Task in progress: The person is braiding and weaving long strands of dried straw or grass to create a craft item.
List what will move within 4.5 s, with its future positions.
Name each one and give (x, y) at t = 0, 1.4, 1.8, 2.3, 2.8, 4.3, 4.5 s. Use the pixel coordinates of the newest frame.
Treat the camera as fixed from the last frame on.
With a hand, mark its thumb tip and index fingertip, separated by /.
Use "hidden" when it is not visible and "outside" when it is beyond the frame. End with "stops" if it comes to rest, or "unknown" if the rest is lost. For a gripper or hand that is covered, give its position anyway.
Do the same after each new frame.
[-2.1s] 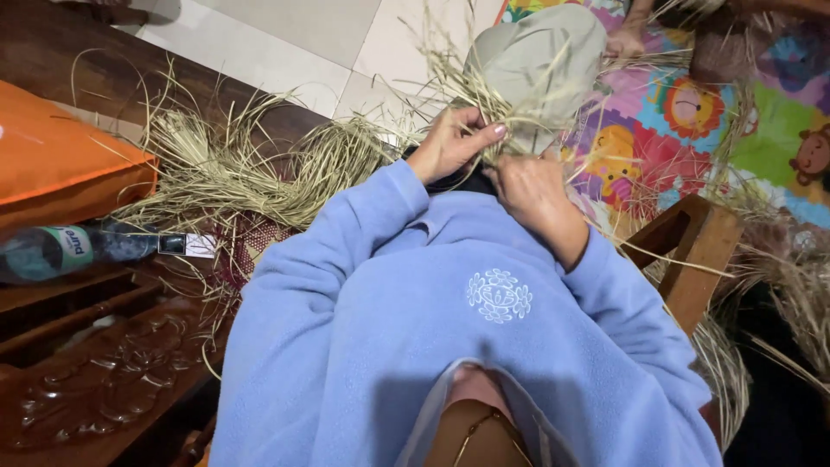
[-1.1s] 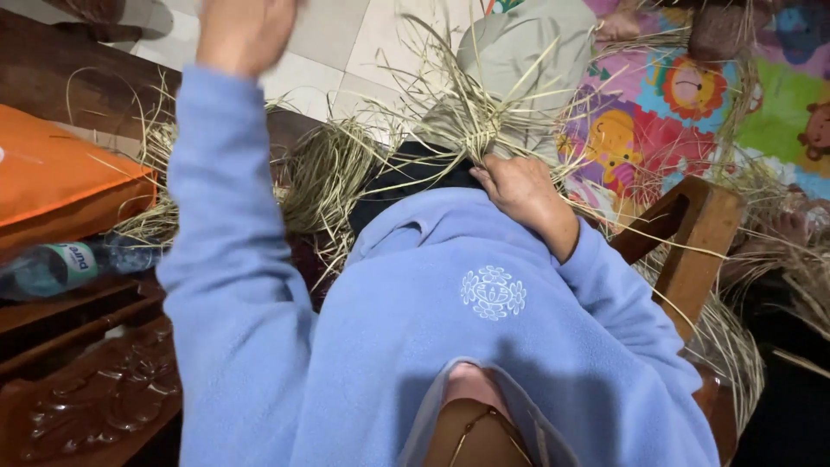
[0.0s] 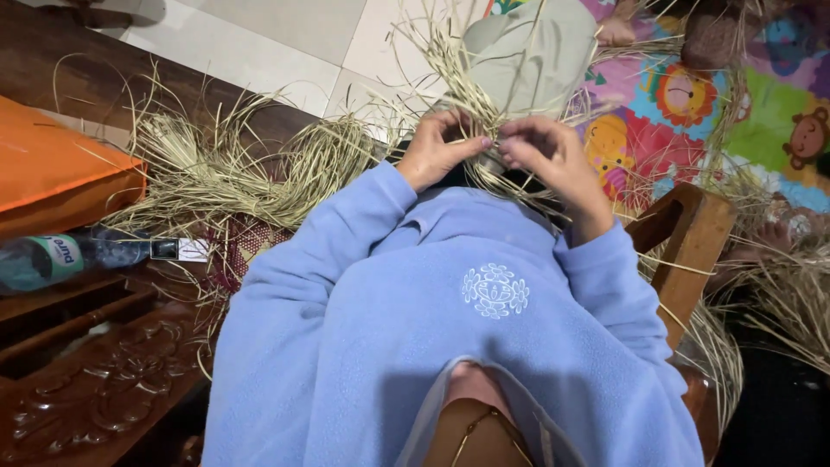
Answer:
partly woven straw piece: (488, 130) (477, 127) (476, 124) (479, 124) (487, 127) (504, 119) (502, 114)
left hand: (490, 144)/(481, 132) (482, 136)/(471, 133) (483, 134)/(473, 134) (480, 138)/(476, 142) (481, 141)/(480, 129) (494, 118)/(495, 118) (489, 117)/(490, 115)
right hand: (509, 145)/(505, 130) (492, 139)/(490, 130) (490, 139)/(485, 128) (491, 128)/(491, 124) (521, 82)/(516, 84) (395, 200)/(387, 191) (403, 224)/(400, 219)

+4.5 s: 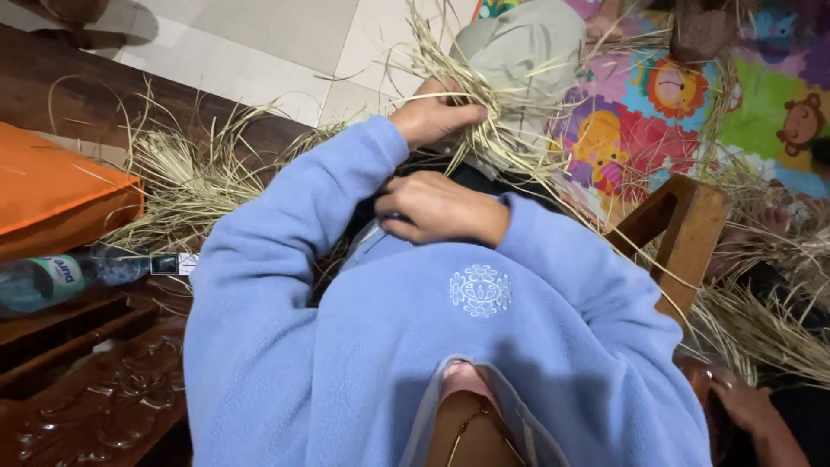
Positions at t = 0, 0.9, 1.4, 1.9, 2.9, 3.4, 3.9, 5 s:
partly woven straw piece: (490, 112) (452, 120) (454, 118) (464, 116) (459, 124) (460, 124) (470, 122) (467, 123)
left hand: (478, 115)/(479, 113) (433, 139)/(439, 136) (423, 126)/(438, 121) (461, 121)/(457, 134) (443, 149)/(443, 145) (444, 143)/(445, 141) (461, 142)/(461, 138) (450, 134)/(452, 134)
right hand: (397, 224)/(393, 220) (463, 144)/(473, 141) (468, 143)/(477, 140) (465, 149)/(478, 144) (469, 149)/(482, 147) (472, 150)/(479, 150) (469, 146)/(477, 140) (742, 159)/(731, 141)

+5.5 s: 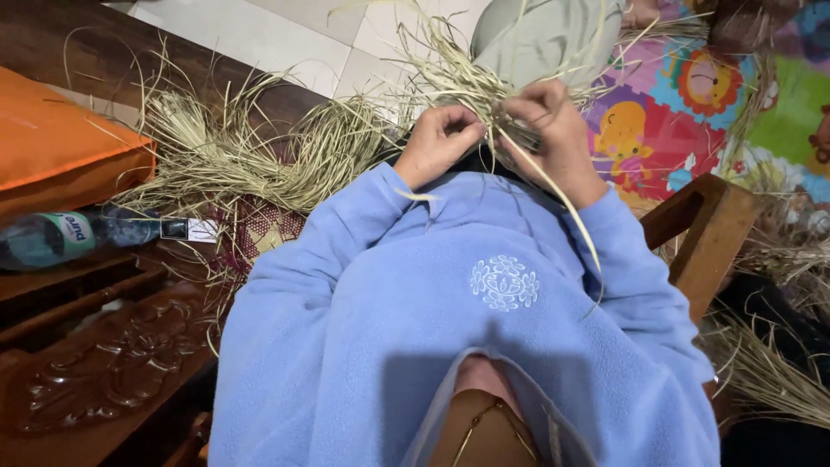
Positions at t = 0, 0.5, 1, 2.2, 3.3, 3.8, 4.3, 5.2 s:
partly woven straw piece: (490, 109) (480, 107) (490, 111) (483, 115) (482, 116) (480, 116) (482, 118) (484, 126)
right hand: (493, 135)/(500, 105) (488, 119)/(488, 116) (490, 139)/(498, 123) (497, 130)/(490, 115) (491, 159)/(493, 154) (486, 129)/(503, 135) (492, 138)/(498, 133) (503, 145)/(491, 149)

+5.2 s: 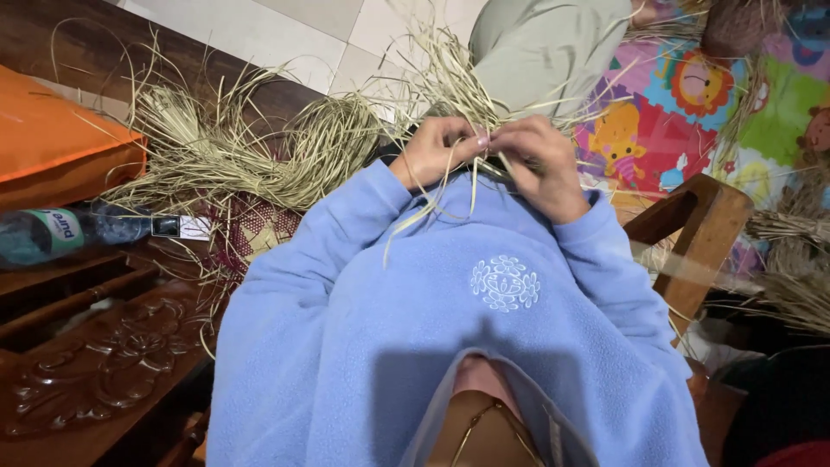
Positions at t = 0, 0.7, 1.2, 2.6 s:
left hand: (485, 142)/(478, 148) (488, 143)/(484, 146) (479, 131)/(483, 134) (487, 138)/(478, 125)
right hand: (502, 143)/(490, 148) (495, 137)/(498, 129) (496, 158)/(490, 152) (494, 137)/(490, 118)

